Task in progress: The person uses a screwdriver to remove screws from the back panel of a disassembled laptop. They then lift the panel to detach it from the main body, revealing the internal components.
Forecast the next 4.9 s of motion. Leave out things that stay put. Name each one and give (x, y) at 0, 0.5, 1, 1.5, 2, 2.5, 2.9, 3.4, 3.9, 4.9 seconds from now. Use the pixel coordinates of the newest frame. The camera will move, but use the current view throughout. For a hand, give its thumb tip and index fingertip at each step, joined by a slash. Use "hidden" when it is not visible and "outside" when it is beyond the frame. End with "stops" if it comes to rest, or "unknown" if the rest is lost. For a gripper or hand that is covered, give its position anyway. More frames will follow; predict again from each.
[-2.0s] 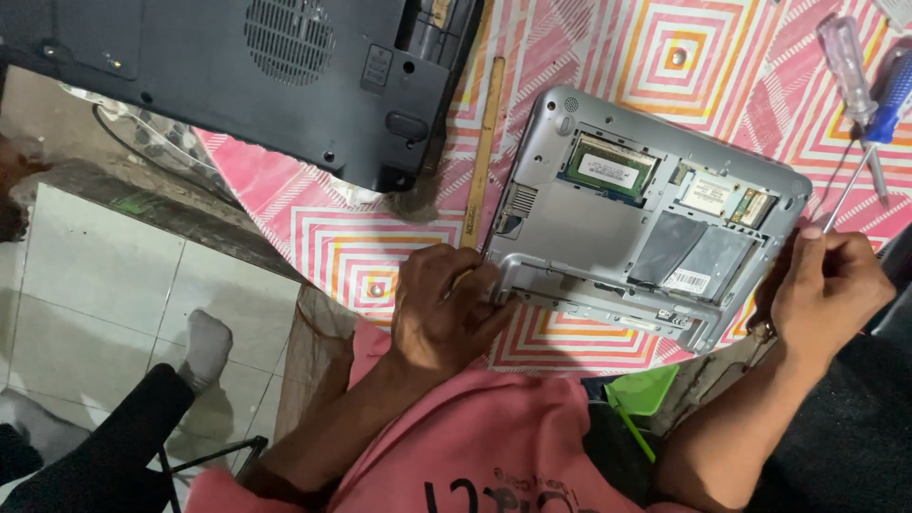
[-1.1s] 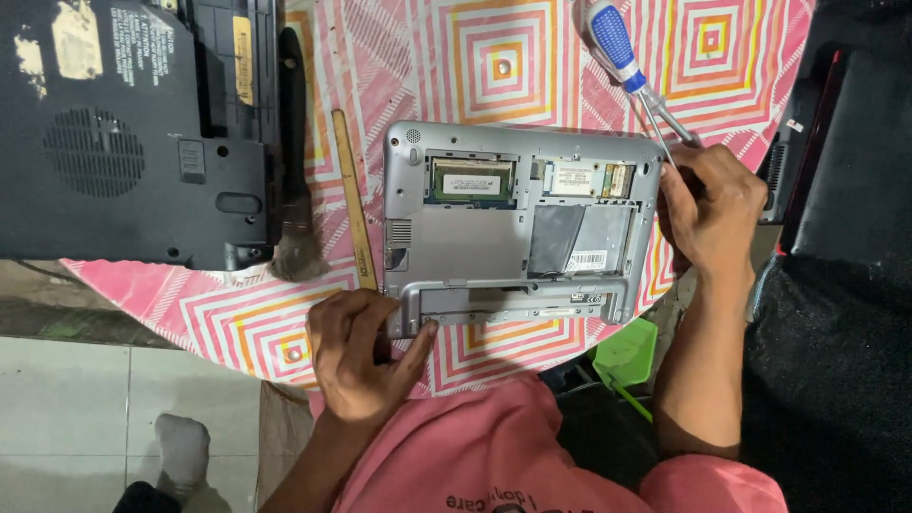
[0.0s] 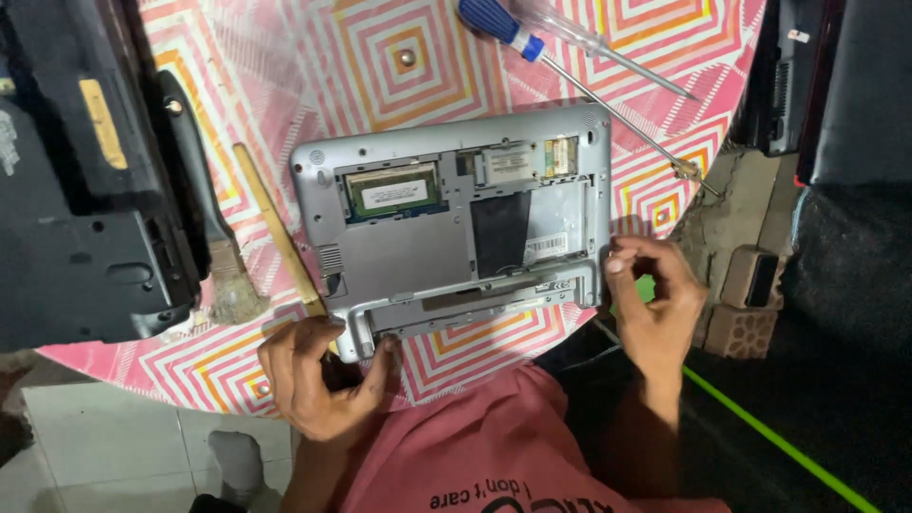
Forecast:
small silver laptop: (459, 228) (453, 219) (449, 220) (444, 215) (447, 215) (447, 220) (446, 220) (440, 215) (418, 216) (371, 228)
left hand: (382, 334)/(339, 326) (387, 331)/(343, 322) (380, 329)/(332, 320) (374, 323)/(326, 313) (373, 327)/(332, 317) (373, 323)/(332, 315) (370, 322)/(331, 313) (369, 323)/(333, 315) (348, 319)/(318, 313) (367, 337)/(313, 317)
right hand: (617, 258)/(620, 240) (583, 285)/(615, 262) (581, 293)/(613, 268) (578, 286)/(610, 271) (573, 231)/(610, 230) (572, 219)/(612, 229) (571, 224)/(613, 228) (551, 153)/(575, 83) (393, 148)/(422, 117) (267, 324)/(263, 306)

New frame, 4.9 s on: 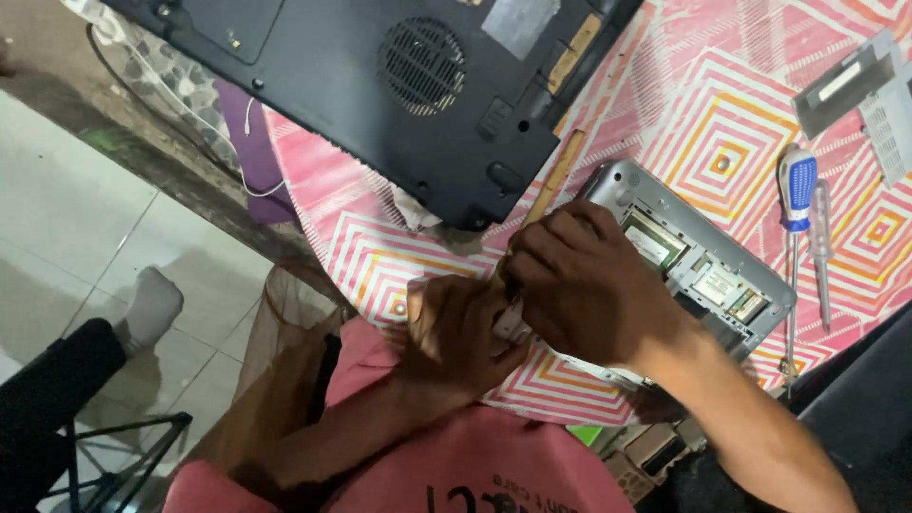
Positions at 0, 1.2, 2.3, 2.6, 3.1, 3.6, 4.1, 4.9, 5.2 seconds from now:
small silver laptop: (653, 285) (641, 275) (643, 280) (649, 289) (655, 303) (692, 374) (776, 431) (722, 415) (745, 410)
left hand: (522, 339)/(500, 296) (526, 329)/(504, 301) (525, 333)/(502, 301) (522, 333)/(509, 292) (531, 351)/(520, 298) (584, 373)/(567, 325) (750, 404)/(749, 313) (891, 290)/(907, 212) (909, 274)/outside
right hand: (510, 290)/(520, 275) (593, 337)/(671, 294) (590, 337)/(659, 274) (599, 383)/(647, 321) (641, 407)/(698, 389) (724, 467)/(768, 458) (752, 471)/(817, 475) outside/(633, 505) outside

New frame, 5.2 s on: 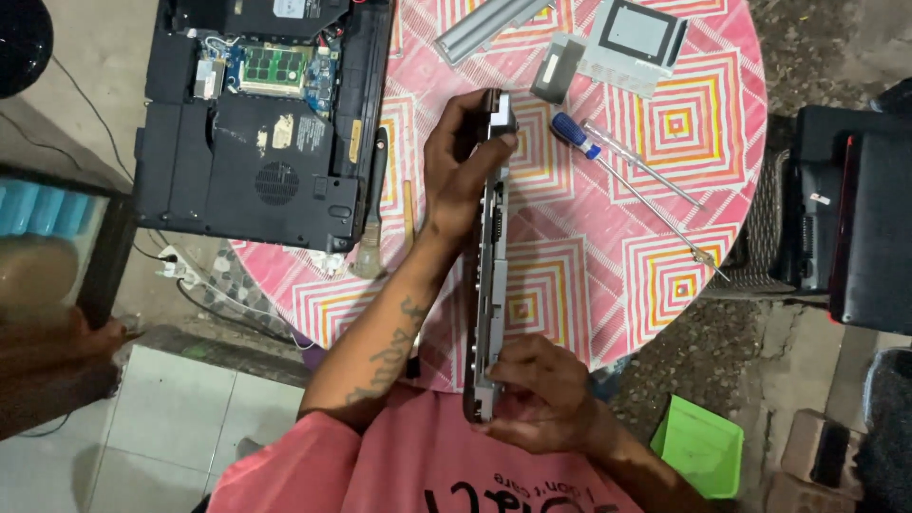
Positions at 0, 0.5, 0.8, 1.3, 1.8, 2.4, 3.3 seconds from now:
small silver laptop: (489, 259) (489, 287) (492, 285) (471, 300) (447, 285) (477, 333) (487, 351)
clear-handled screwdriver: (641, 165) (641, 165) (635, 169) (675, 125) (668, 214) (862, 201) (799, 132)
left hand: (507, 144)/(496, 110) (541, 175)/(542, 130) (545, 183)/(544, 138) (526, 193)/(533, 150) (462, 200)/(509, 154) (559, 238)/(577, 194) (582, 261)/(595, 224)
right hand: (476, 432)/(491, 378) (544, 345)/(544, 351) (660, 208)/(663, 189) (701, 156)/(696, 158) (663, 241)/(645, 234) (805, 235)/(780, 220) (725, 169)/(692, 170)

